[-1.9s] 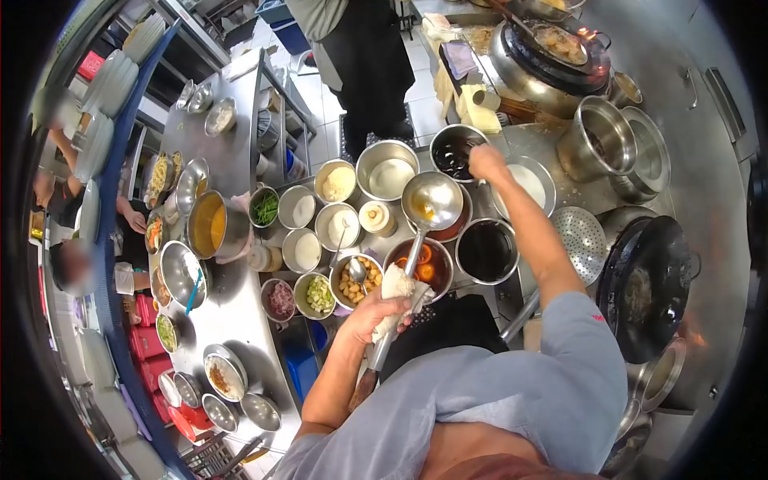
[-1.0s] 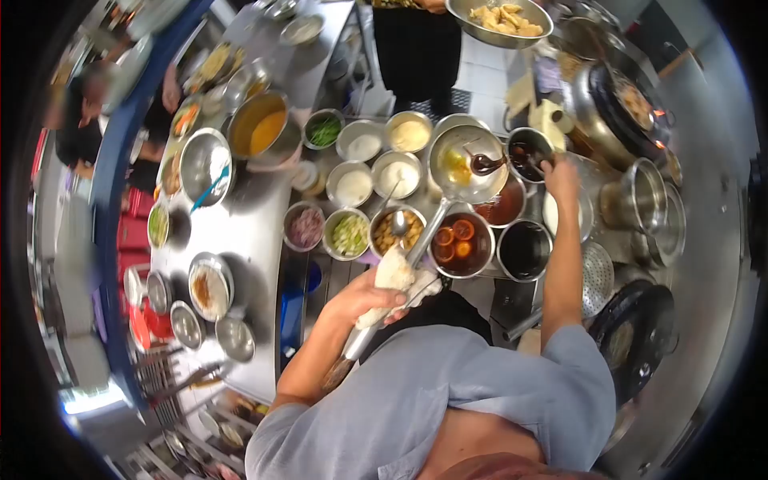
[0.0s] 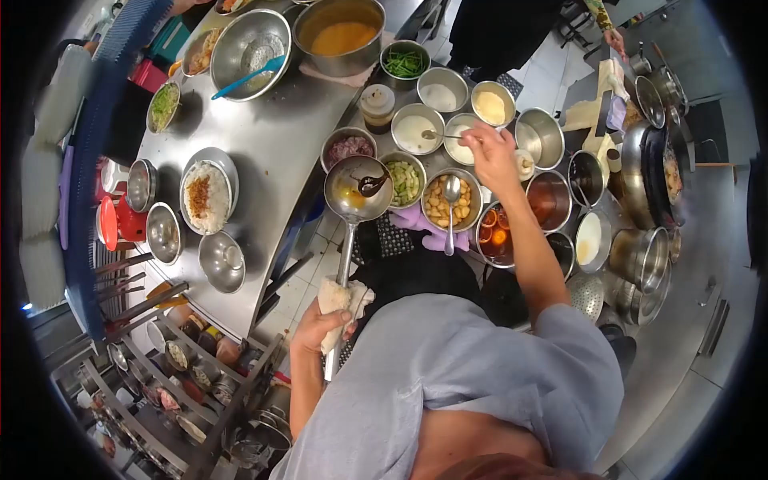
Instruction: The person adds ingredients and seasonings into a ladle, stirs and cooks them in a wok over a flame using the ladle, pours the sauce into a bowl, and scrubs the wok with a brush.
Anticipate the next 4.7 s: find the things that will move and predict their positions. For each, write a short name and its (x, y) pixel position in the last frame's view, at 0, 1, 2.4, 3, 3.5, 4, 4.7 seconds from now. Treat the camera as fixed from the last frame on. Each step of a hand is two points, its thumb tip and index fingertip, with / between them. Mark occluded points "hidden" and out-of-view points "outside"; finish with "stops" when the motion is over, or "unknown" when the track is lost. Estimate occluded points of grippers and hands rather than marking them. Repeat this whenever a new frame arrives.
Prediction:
long steel ladle: (349, 236) (362, 233) (394, 206) (428, 193) (423, 194) (426, 183) (404, 199)
white cloth: (341, 306) (356, 298) (379, 268) (402, 259) (401, 256) (395, 255) (381, 259)
small steel seasoning spoon: (443, 136) (438, 131) (477, 126) (507, 103) (515, 101) (497, 116) (497, 116)
yellowish squeeze bottle: (522, 164) (522, 164) (522, 164) (522, 164) (522, 164) (522, 164) (473, 148)
left hand: (348, 319)/(350, 291) (369, 308)/(367, 287) (392, 281)/(391, 259) (413, 273)/(414, 251) (413, 270)/(414, 249) (406, 272)/(412, 252) (393, 277)/(397, 252)
right hand: (478, 137)/(473, 136) (477, 112)/(470, 116) (517, 111)/(509, 114) (529, 99)/(525, 100) (551, 103)/(543, 104) (518, 188)/(533, 146) (493, 174)/(477, 142)

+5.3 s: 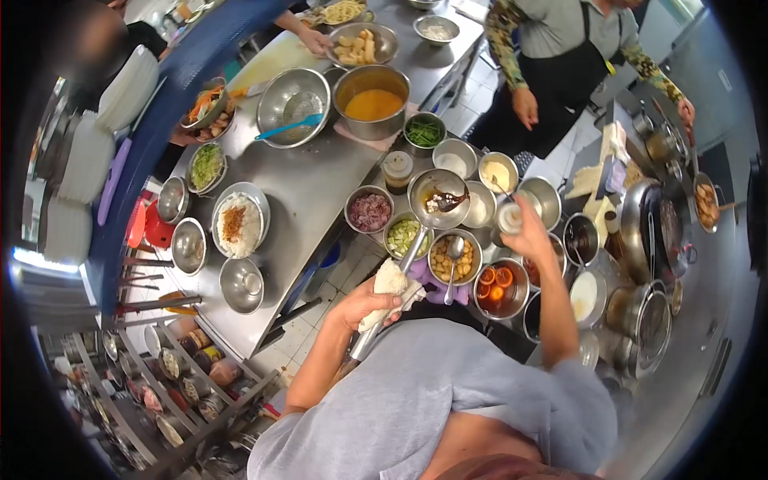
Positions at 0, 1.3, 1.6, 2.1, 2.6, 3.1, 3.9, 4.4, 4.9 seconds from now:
long steel ladle: (419, 238) (342, 263) (315, 280) (327, 259) (320, 245) (494, 262) (557, 476) (553, 470) (566, 461)
white cloth: (394, 288) (336, 319) (320, 330) (327, 306) (313, 299) (454, 278) (495, 439) (569, 425) (560, 422)
translucent squeeze bottle with brown liquid: (397, 170) (397, 170) (391, 161) (383, 116) (395, 170) stops
left hand: (401, 303)/(408, 286) (348, 333)/(355, 314) (328, 339)/(336, 322) (336, 315)/(339, 302) (322, 312)/(333, 293) (462, 300)/(467, 288) (513, 435)/(500, 439) (575, 428)/(566, 427) (561, 427)/(563, 418)
right hand: (504, 235)/(514, 197) (420, 202)/(442, 158) (378, 178)/(393, 149) (364, 163)/(346, 162) (387, 187)/(402, 153) (390, 361)/(384, 342) outside/(519, 479) (518, 472)/(521, 470) (535, 478)/(545, 468)

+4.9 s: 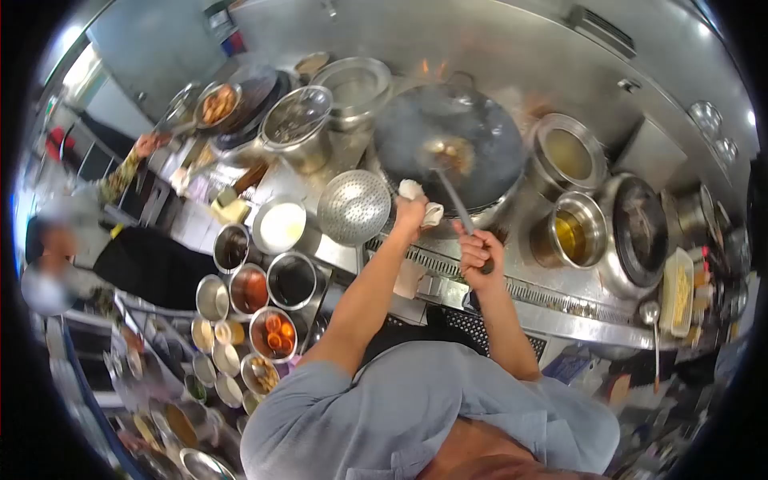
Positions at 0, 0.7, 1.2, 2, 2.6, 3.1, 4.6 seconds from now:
long steel ladle: (451, 192) (476, 191) stops
white cloth: (420, 202) (374, 432) (350, 446) (341, 444) (344, 445) (348, 445) (416, 291)
handful of chopped aromatics: hidden hidden (268, 404) (240, 392) (264, 377) (253, 361) hidden
left hand: (424, 199)/(417, 197) (379, 433)/(374, 433) (351, 446)/(343, 447) (341, 445)/(335, 445) (344, 444)/(337, 444) (349, 442)/(342, 437) (403, 279)/(415, 276)
right hand: (480, 234)/(460, 226) (351, 319)/(339, 306) (269, 408)/(264, 406) (236, 393)/(236, 391) (269, 382)/(271, 376) (250, 357)/(251, 359) (549, 172)/(550, 178)

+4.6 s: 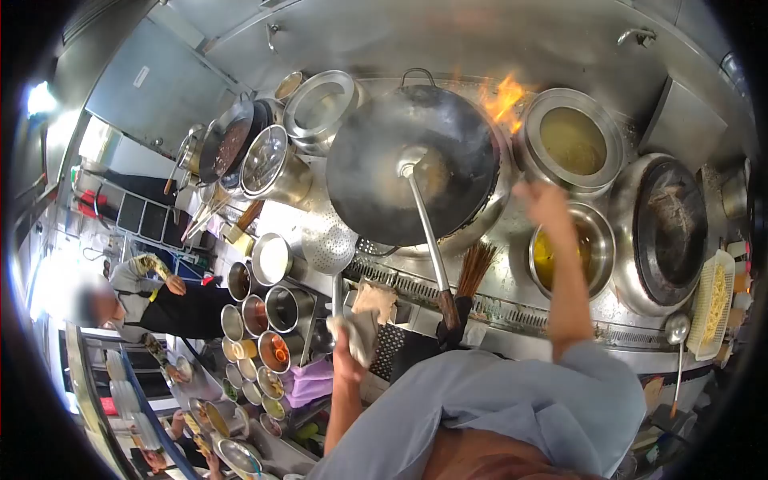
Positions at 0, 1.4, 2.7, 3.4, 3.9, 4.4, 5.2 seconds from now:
long steel ladle: (424, 218) (380, 250) (370, 250) (380, 237) (405, 228) (348, 215) (285, 280)
white cloth: (356, 335) (364, 244) (374, 236) (369, 242) (375, 243) (320, 321) (261, 284)
black wok: (410, 167) (400, 179) (408, 164) stops
left hand: (340, 326)/(359, 318) (365, 245)/(358, 239) (374, 237)/(366, 231) (369, 242)/(363, 238) (375, 242)/(371, 237) (314, 310)/(323, 303) (263, 289)/(263, 281)
right hand: (515, 193)/(525, 195) (383, 290)/(382, 282) (394, 269)/(367, 263) (402, 260)/(377, 256) (415, 284)/(419, 263) (373, 302)/(374, 278) (320, 318)/(321, 300)

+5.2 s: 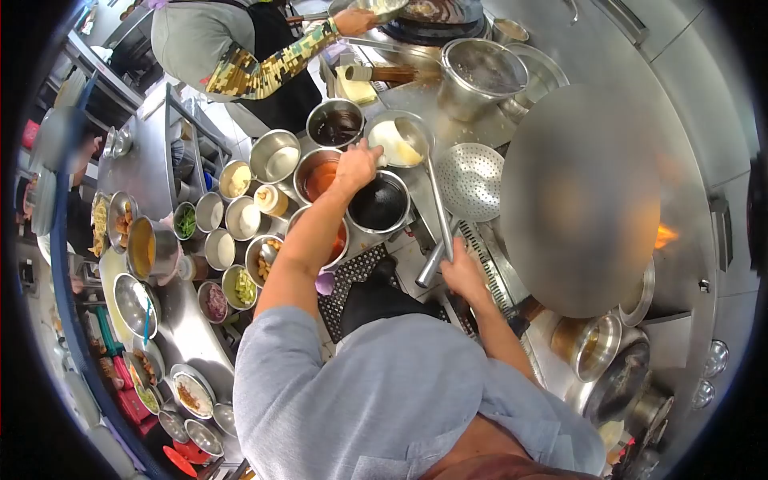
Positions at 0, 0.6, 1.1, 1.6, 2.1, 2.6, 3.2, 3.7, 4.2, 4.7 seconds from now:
long steel ladle: (434, 187) (442, 192) (570, 223) (591, 251) (584, 258) (594, 262) (581, 257) (590, 248) (461, 188) (434, 191)
white cloth: (374, 155) (382, 147) (373, 160) (470, 273) (460, 275) (459, 267) (451, 268) (433, 269) (368, 151) (368, 149)
left hand: (371, 162)/(379, 153) (376, 160)/(382, 151) (389, 153)/(389, 142) (465, 241)/(484, 254) (458, 247)/(474, 260) (464, 250)/(474, 255) (456, 251)/(466, 255) (435, 252)/(446, 258) (366, 165)/(370, 143) (364, 160)/(373, 149)
right hand: (449, 259)/(454, 240) (457, 260)/(449, 244) (555, 305)/(547, 281) (567, 287)/(569, 277) (564, 310)/(565, 294) (563, 307)/(567, 293) (563, 300)/(568, 287) (561, 305)/(572, 286) (467, 271)/(469, 236) (449, 256)/(442, 239)

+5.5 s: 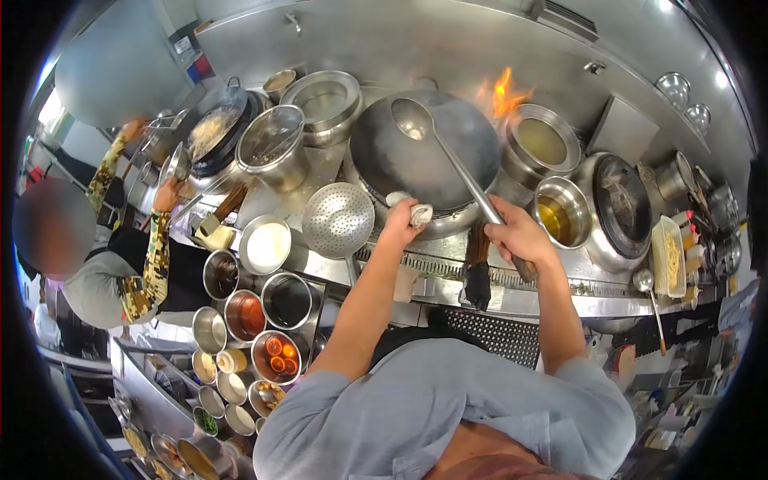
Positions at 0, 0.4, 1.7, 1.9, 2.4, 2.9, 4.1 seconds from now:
long steel ladle: (457, 164) (482, 158) (449, 183) (464, 175) (453, 182) (476, 168) (474, 175)
white cloth: (412, 209) (414, 222) (404, 224) (421, 307) (462, 325) (428, 335) (405, 219)
left hand: (413, 196)/(417, 198) (419, 213)/(423, 212) (403, 213)/(417, 221) (428, 303)/(430, 292) (465, 331)/(465, 325) (433, 327)/(439, 327) (399, 206)/(409, 212)
right hand: (491, 235)/(482, 201) (513, 237)/(504, 203) (474, 224)/(467, 207) (478, 224)/(473, 203) (486, 223)/(478, 205) (500, 218)/(488, 196) (485, 223)/(481, 205)

